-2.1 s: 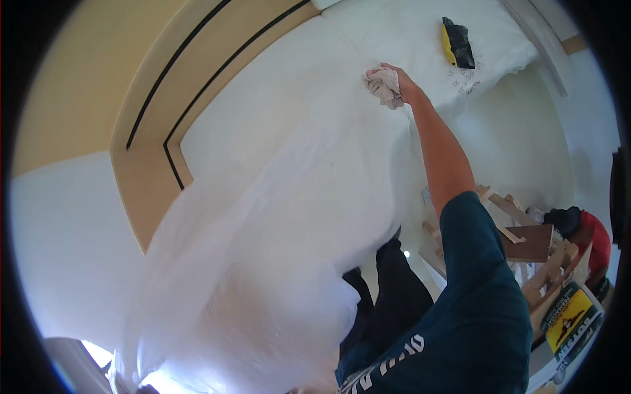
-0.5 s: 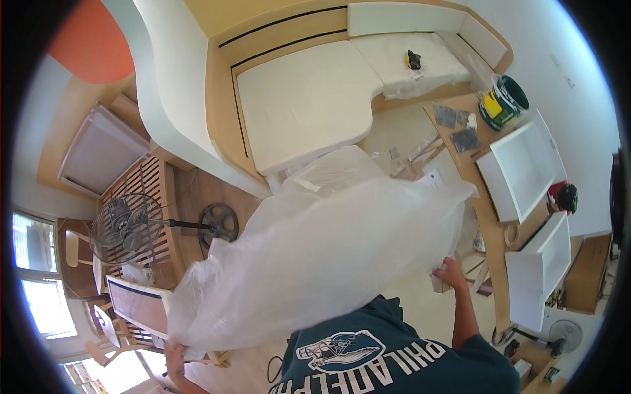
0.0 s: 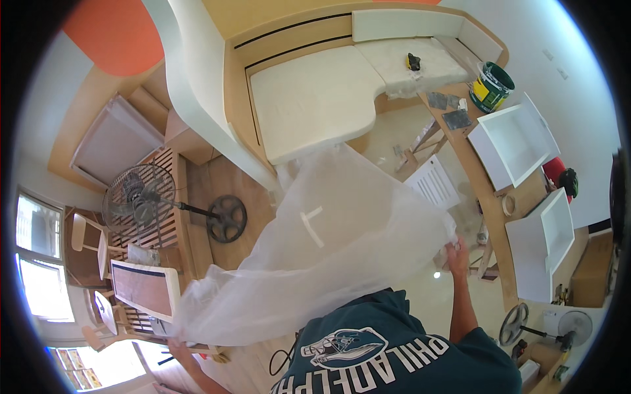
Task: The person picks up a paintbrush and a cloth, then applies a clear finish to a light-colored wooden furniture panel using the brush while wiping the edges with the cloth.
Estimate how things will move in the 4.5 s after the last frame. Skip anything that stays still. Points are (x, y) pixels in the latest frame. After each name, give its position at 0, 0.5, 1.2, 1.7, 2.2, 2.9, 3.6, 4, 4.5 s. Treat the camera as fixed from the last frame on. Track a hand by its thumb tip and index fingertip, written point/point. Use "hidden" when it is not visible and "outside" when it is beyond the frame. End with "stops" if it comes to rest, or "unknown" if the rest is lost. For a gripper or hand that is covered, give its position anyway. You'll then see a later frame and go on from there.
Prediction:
translucent plastic sheet: (320, 251) (339, 257) (333, 248) (364, 250) (357, 259) (397, 276) (413, 268) (420, 263) hidden
crumpled white cloth: (443, 258) (451, 287) (397, 351) (414, 361) (418, 327) (429, 385) outside outside (530, 363)
left hand: (184, 335)/(173, 331) (241, 358)/(241, 351) (332, 329)/(332, 320) (330, 336)/(329, 333) (349, 341)/(351, 322) (425, 281)/(421, 274) (456, 292)/(459, 279) (458, 273)/(464, 256) (530, 373)/(536, 363)
right hand: (449, 244)/(452, 236) (458, 278)/(465, 268) (387, 348)/(390, 336) (406, 353)/(408, 347) (419, 328)/(422, 324) (429, 387)/(435, 384) outside outside (532, 362)/(529, 358)

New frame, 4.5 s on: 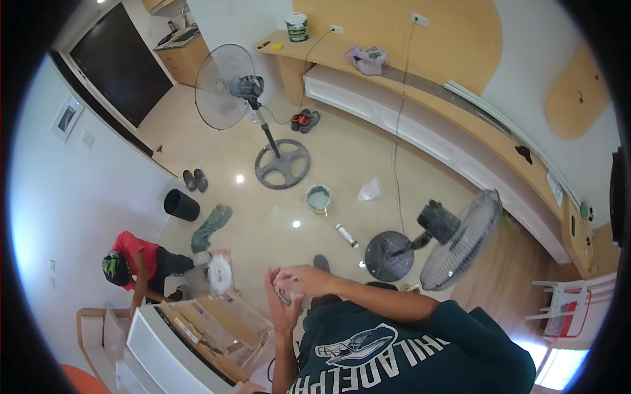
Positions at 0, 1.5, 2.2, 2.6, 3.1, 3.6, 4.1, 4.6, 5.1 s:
crumpled white cloth: (286, 294) (272, 75) (259, 103) (301, 99) (305, 90) (293, 114) (281, 252) (351, 325) outside
wide paintbrush with yellow-tipped handle: hidden (364, 58) (370, 59) hidden hidden hidden (246, 231) (322, 356) outside
left hand: (299, 290)/(279, 272) (275, 72)/(278, 79) (271, 102)/(273, 111) (287, 95)/(290, 100) (295, 83)/(297, 89) (281, 107)/(281, 113) (251, 238)/(262, 235) (335, 350)/(330, 338) outside
right hand: (283, 283)/(283, 281) (371, 71)/(372, 72) (371, 58)/(373, 59) (375, 69)/(378, 67) (373, 58)/(375, 54) (327, 40)/(327, 34) (251, 217)/(250, 217) (277, 346)/(282, 346) (266, 273)/(262, 267)

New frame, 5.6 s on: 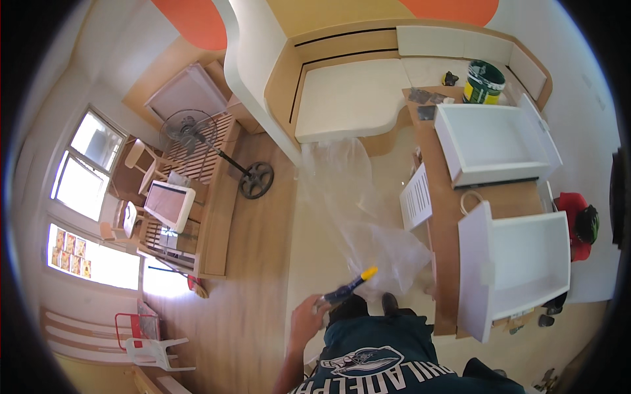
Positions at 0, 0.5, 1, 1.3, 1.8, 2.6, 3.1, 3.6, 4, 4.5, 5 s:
crumpled white cloth: (319, 313) (247, 204) (275, 163) (316, 162) (317, 100) (281, 73) stops
wide paintbrush with yellow-tipped handle: (337, 295) (286, 195) (330, 117) (357, 81) (393, 70) (391, 80) (397, 68) (417, 78) (413, 74) (410, 68) (411, 76)
left hand: (328, 305)/(320, 298) (275, 201)/(272, 199) (265, 152)/(273, 154) (311, 155)/(316, 162) (321, 94)/(317, 97) (276, 73)/(279, 67) stops
right hand: (436, 330)/(438, 331) (356, 230)/(358, 222) (325, 118)/(332, 116) (354, 81)/(357, 81) (393, 68)/(394, 68) (392, 83)/(391, 81) (398, 70)/(399, 68) (417, 76)/(420, 78) (412, 75)/(413, 76) (412, 67)/(414, 68) (412, 73)/(416, 75)

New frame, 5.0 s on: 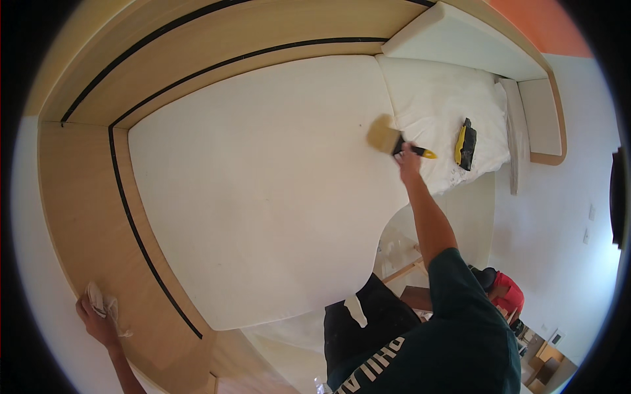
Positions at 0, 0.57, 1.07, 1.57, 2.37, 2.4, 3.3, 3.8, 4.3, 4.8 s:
crumpled white cloth: (104, 303) (103, 305) (100, 296) (104, 308) (99, 326) (100, 324) (104, 299) (103, 310) stops
wide paintbrush with yellow-tipped handle: (398, 145) (337, 179) (255, 249) (393, 132) (317, 143) (328, 129) (351, 69) (315, 85) (316, 116) (377, 86)
left hand: (97, 309)/(84, 294) (96, 308)/(84, 294) (98, 306)/(87, 293) (98, 313)/(87, 298) (96, 326)/(81, 313) (96, 330)/(80, 318) (100, 310)/(86, 293) (103, 315)/(89, 305) (100, 321)/(89, 308) (99, 319)/(85, 302)
right hand: (404, 141)/(407, 140) (343, 184)/(344, 181) (263, 253)/(263, 249) (401, 138)/(401, 137) (354, 121)/(352, 120) (347, 121)/(345, 120) (357, 71)/(357, 69) (326, 85)/(327, 84) (327, 119)/(330, 115) (389, 87)/(388, 87)

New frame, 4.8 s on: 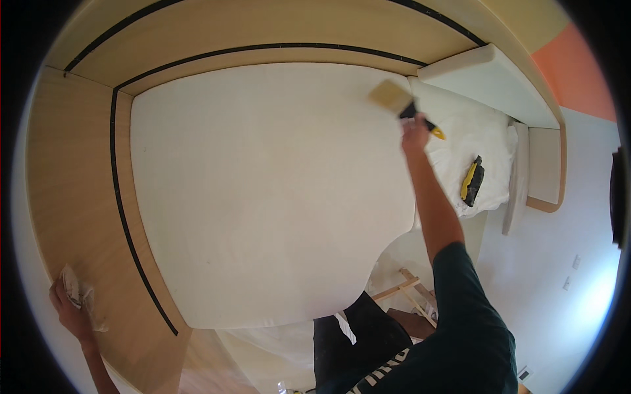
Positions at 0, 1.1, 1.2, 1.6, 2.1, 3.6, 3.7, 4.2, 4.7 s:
crumpled white cloth: (76, 288) (76, 285) (77, 285) (79, 285) (78, 288) (90, 302) (88, 305) (85, 296) (85, 292)
wide paintbrush with yellow-tipped handle: (407, 109) (392, 181) (378, 170) (190, 223) (226, 304) (196, 323) (183, 302) (191, 320) (222, 347)
left hand: (71, 299)/(58, 279) (72, 294)/(60, 275) (72, 294)/(61, 275) (74, 294)/(64, 279) (69, 289)/(65, 283) (64, 286)/(59, 279) (62, 289)/(57, 282) (63, 286)/(57, 276) (64, 284)/(58, 272)
right hand: (419, 114)/(418, 113) (404, 185)/(400, 183) (390, 173)/(388, 173) (199, 219)/(197, 214) (226, 303)/(225, 294) (201, 327)/(202, 324) (189, 313)/(189, 309) (194, 326)/(194, 325) (223, 345)/(222, 342)

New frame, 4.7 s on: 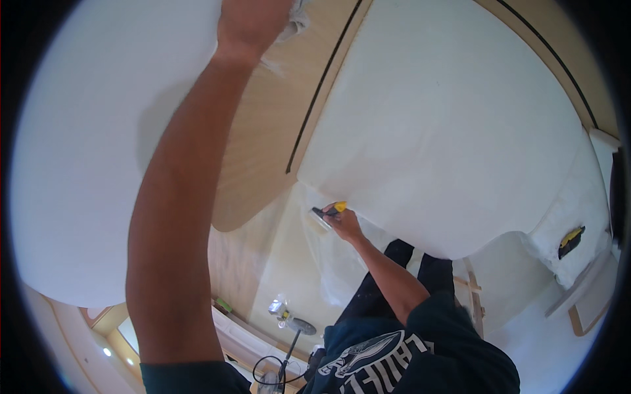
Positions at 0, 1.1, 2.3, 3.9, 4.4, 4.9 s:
crumpled white cloth: (295, 22) (289, 14) (281, 14) (299, 7) outside outside
wide paintbrush with yellow-tipped handle: (324, 216) (385, 236) (333, 202) (354, 131) (473, 139) (378, 103)
left hand: outside (268, 0)/outside (258, 7)/outside (271, 3)/outside outside outside
right hand: (328, 214)/(329, 211) (386, 241)/(388, 239) (337, 201)/(338, 196) (366, 136)/(367, 132) (476, 144)/(479, 144) (393, 100)/(391, 97)

